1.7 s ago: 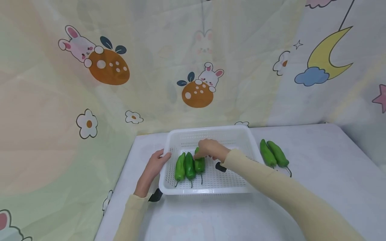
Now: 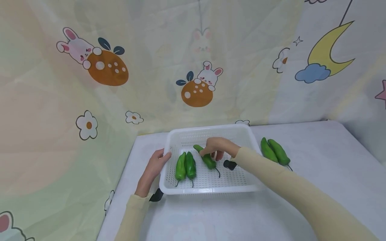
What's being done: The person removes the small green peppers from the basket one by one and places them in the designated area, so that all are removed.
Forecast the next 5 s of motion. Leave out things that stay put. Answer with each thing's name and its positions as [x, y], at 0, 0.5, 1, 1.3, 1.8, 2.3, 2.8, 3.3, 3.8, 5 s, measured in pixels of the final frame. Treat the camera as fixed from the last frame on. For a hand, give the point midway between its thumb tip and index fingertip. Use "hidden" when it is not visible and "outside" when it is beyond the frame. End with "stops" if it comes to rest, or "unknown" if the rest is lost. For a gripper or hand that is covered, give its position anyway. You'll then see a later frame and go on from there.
green pepper: [206, 157] [208, 157] [208, 156] [211, 154] [216, 149] [222, 147] [229, 146] [240, 142] [253, 145] [281, 149]
right hand: [207, 156] [208, 156] [209, 155] [212, 154] [218, 149] [224, 148] [231, 145] [242, 142] [256, 144] [284, 147]

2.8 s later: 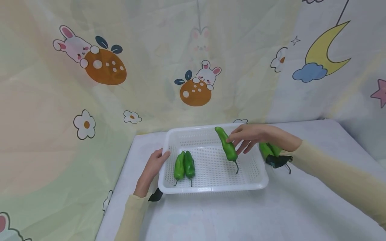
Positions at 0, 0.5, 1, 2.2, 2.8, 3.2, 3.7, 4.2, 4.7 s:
green pepper: [228, 145] [239, 141] [252, 144] [280, 148] [287, 146] [289, 148] [286, 150] stops
right hand: [229, 144] [241, 141] [254, 143] [282, 145] [290, 145] [293, 148] [291, 148] [292, 148] [288, 144]

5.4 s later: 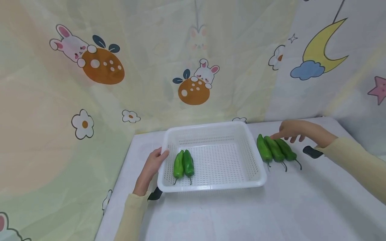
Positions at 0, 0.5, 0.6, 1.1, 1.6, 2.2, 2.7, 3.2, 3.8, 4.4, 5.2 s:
right hand: [279, 138] [271, 137] [269, 136] [258, 134] [245, 135] [228, 141] [217, 147] [208, 152] [195, 158] [187, 161] [190, 162]

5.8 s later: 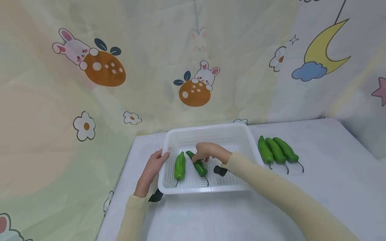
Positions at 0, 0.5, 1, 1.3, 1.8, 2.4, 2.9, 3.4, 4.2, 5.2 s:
dark green pepper: [198, 164] [206, 160] [209, 158] [212, 155] [217, 152] [227, 148] [234, 146] [240, 145] [255, 147] [287, 146]
right hand: [198, 161] [205, 157] [210, 158] [211, 155] [217, 152] [227, 150] [234, 146] [242, 146] [257, 147] [291, 145]

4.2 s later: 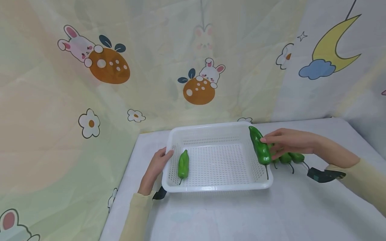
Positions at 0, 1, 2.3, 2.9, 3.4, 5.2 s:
dark green pepper: [261, 146] [291, 146] [302, 148] stops
right hand: [262, 146] [297, 144] [306, 146] [306, 148] [306, 148] [296, 139]

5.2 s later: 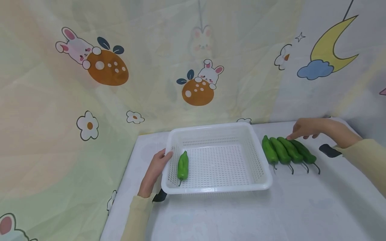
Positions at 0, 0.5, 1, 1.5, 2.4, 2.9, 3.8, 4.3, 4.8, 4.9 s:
right hand: [295, 139] [287, 140] [279, 140] [269, 137] [244, 138] [231, 149] [197, 164] [189, 167] [186, 168] [184, 168]

